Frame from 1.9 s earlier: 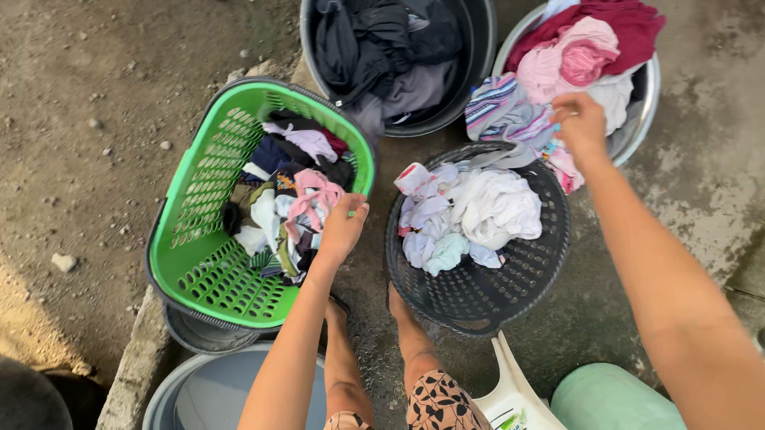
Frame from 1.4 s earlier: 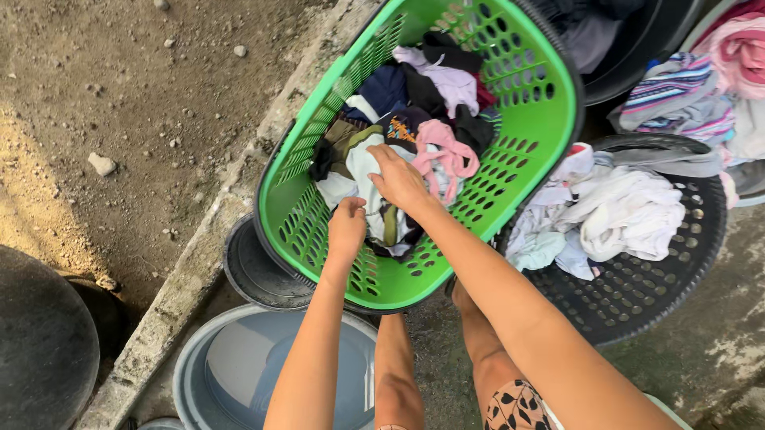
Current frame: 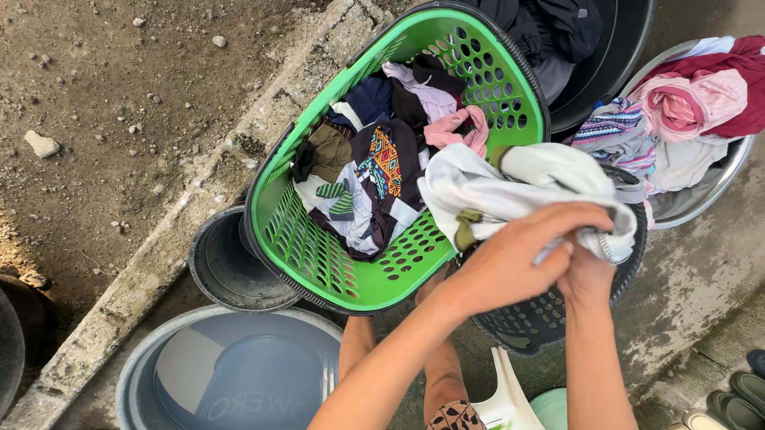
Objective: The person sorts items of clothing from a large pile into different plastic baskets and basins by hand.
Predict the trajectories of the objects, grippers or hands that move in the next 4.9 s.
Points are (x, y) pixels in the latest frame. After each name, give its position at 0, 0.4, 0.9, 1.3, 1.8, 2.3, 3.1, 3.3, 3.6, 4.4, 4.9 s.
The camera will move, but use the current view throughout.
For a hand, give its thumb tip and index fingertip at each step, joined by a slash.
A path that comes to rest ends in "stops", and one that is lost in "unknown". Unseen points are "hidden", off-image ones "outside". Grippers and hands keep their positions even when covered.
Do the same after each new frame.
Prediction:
white shirt with olive trim: (520, 197) (642, 236) (696, 285) (707, 337) (732, 397) (676, 323) (720, 159) stops
dark purple and white garment with colourful trim: (386, 167) (392, 157) (374, 168) (442, 224) (764, 384) (561, 270) (521, 272) stops
blue shirt: hidden hidden (370, 195) (370, 195) (370, 195) (370, 195) (370, 195) (370, 195) (383, 181) (523, 236) (714, 322)
left hand: (544, 244)/(574, 218) (404, 192)/(376, 164) (364, 183)/(351, 185) (474, 207)/(487, 189) outside (600, 308)/(592, 289) (466, 267)/(463, 254) (393, 267)/(393, 254) (345, 248)/(350, 236) (511, 256)/(515, 234) (637, 317)/(624, 302)
right hand: (579, 223)/(587, 199) (718, 256)/(705, 217) (764, 329)/(749, 287) outside outside outside (580, 232)/(562, 221) (434, 234)/(423, 224) (405, 218)/(400, 209) (577, 294)/(599, 247) (747, 353)/(719, 316)

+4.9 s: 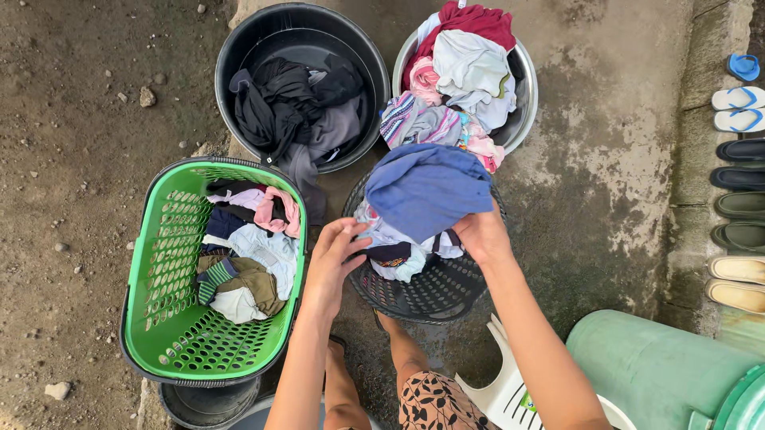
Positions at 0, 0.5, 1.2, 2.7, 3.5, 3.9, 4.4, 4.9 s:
blue shirt: (428, 189) (511, 122) (438, 51) stops
pale washed jeans: (269, 251) (269, 251) (269, 251) (305, 241) (420, 183) (467, 114) (236, 102) (162, 122)
khaki shorts: (253, 284) (253, 284) (253, 284) (253, 284) (253, 284) (253, 284) (253, 284) (261, 259)
left hand: (343, 229)/(353, 222) (379, 229)/(387, 224) (269, 301)/(277, 295) (305, 275)/(280, 258) (395, 225)/(352, 159) (406, 143)/(398, 119) (191, 162)/(179, 145) (227, 278)/(226, 269)
right hand: (473, 190)/(458, 177) (551, 131)/(537, 119) (313, 249)/(307, 248) (339, 221)/(344, 209) (494, 139)/(501, 109) (495, 78)/(504, 38) (309, 62)/(297, 15) (279, 242)/(269, 233)

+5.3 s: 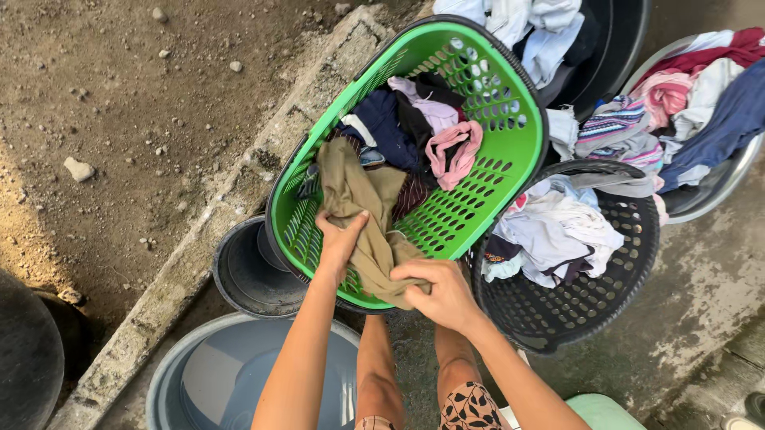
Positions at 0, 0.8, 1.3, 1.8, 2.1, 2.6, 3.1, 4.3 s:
khaki shorts: (368, 221) (612, 9) (571, 12) stops
navy shorts with white pockets: (380, 125) (380, 125) (384, 118) (391, 227) (667, 194) (611, 89) stops
brown pinstriped garment: (410, 195) (410, 195) (410, 195) (410, 195) (410, 195) (410, 195) (365, 177) (636, 31)
left hand: (362, 213)/(330, 207) (402, 197)/(399, 189) (355, 198)/(358, 195) (370, 225)/(367, 214) (635, 241)/(610, 205) (376, 212)/(372, 206) (344, 197)/(338, 194) (381, 186)/(373, 181)
right hand: (419, 281)/(404, 268) (624, 111)/(623, 82) (393, 159)/(403, 156) (472, 268)/(452, 240) outside (538, 125)/(530, 106) (381, 214)/(382, 198) outside

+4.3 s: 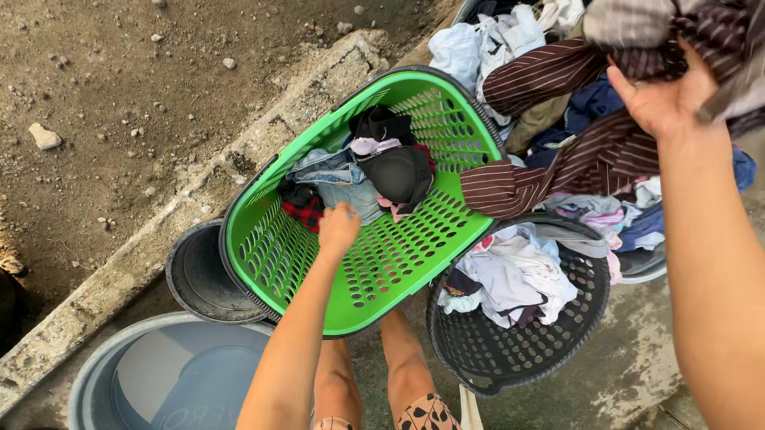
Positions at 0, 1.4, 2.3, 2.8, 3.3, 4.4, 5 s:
brown pinstriped garment: (622, 102) (550, 95) stops
red and black checked socks: (304, 205) (554, 298) (637, 250) stops
light blue denim shorts: (338, 179) (338, 179) (338, 179) (338, 179) (354, 229) (610, 226) (552, 88)
left hand: (359, 214)/(352, 207) (635, 417)/(643, 402) (420, 284)/(423, 273) (326, 241)/(330, 234) (336, 255)/(320, 254) outside (604, 248)/(589, 214)
right hand: (687, 42)/(656, 31) (556, 332)/(560, 308) (579, 276)/(582, 264) (365, 198)/(363, 195) (367, 322)/(359, 301) outside (564, 226)/(562, 213)

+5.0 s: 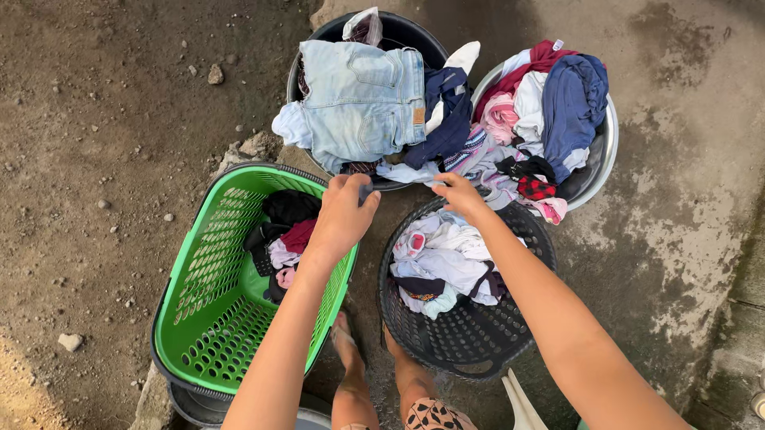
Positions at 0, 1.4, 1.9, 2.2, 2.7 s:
grey garment: hidden (425, 146) (415, 146) (401, 120) (401, 120)
left hand: (376, 193)/(364, 176) (362, 172)/(371, 144) (365, 139)/(367, 120) (278, 134)/(280, 120) (264, 272)/(267, 265)
right hand: (435, 186)/(436, 176) (403, 159)/(433, 143) (397, 169)/(413, 154) (370, 178)/(362, 166) (318, 244)/(305, 234)

